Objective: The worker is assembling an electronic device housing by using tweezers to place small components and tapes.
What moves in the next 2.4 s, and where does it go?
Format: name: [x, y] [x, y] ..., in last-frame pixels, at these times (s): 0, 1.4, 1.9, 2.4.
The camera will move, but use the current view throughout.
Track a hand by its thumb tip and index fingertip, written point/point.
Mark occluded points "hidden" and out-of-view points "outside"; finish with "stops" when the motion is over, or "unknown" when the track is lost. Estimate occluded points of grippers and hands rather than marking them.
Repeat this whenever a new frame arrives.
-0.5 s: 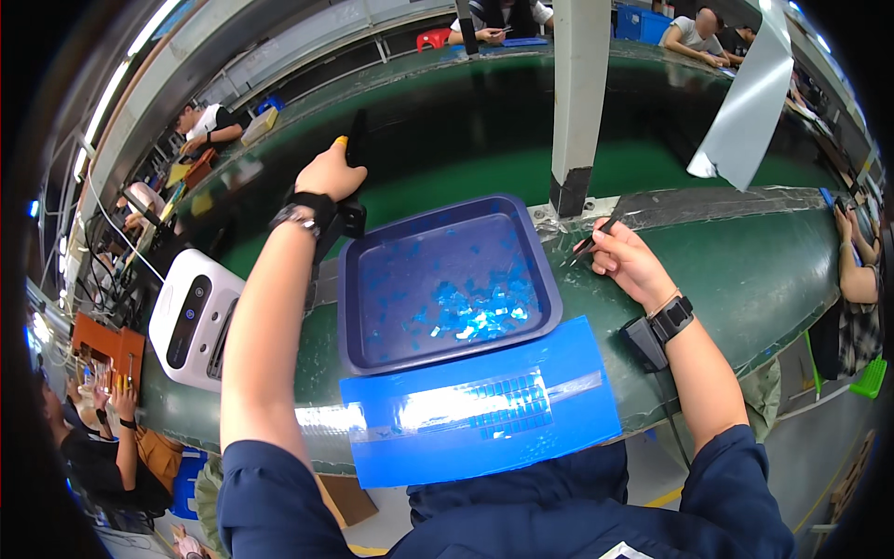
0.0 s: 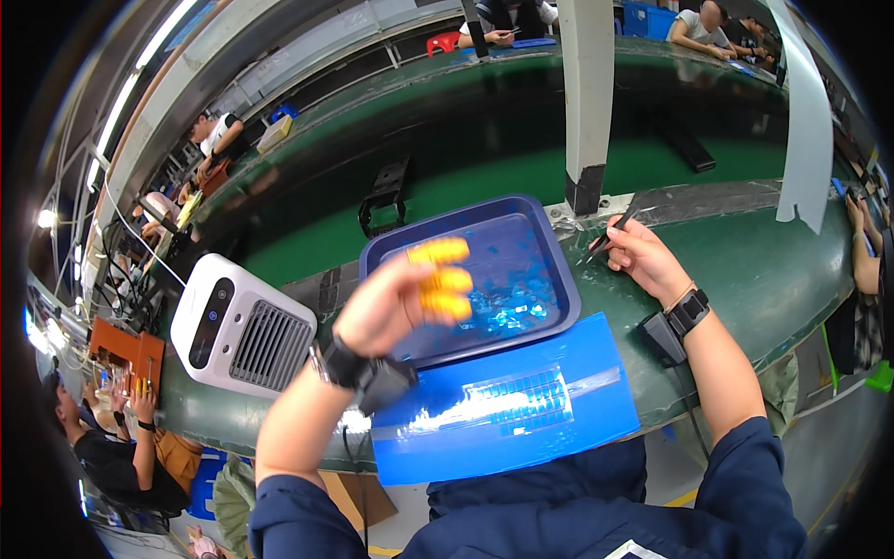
black tweezers: [606, 238] [666, 164] [670, 146] [688, 141]
left hand: [424, 264]/[459, 250] [458, 371]/[490, 369] [464, 379]/[495, 376] [457, 389]/[491, 377]
right hand: [613, 227]/[613, 228] [667, 149]/[671, 153] [655, 163]/[680, 158] [666, 171]/[688, 158]

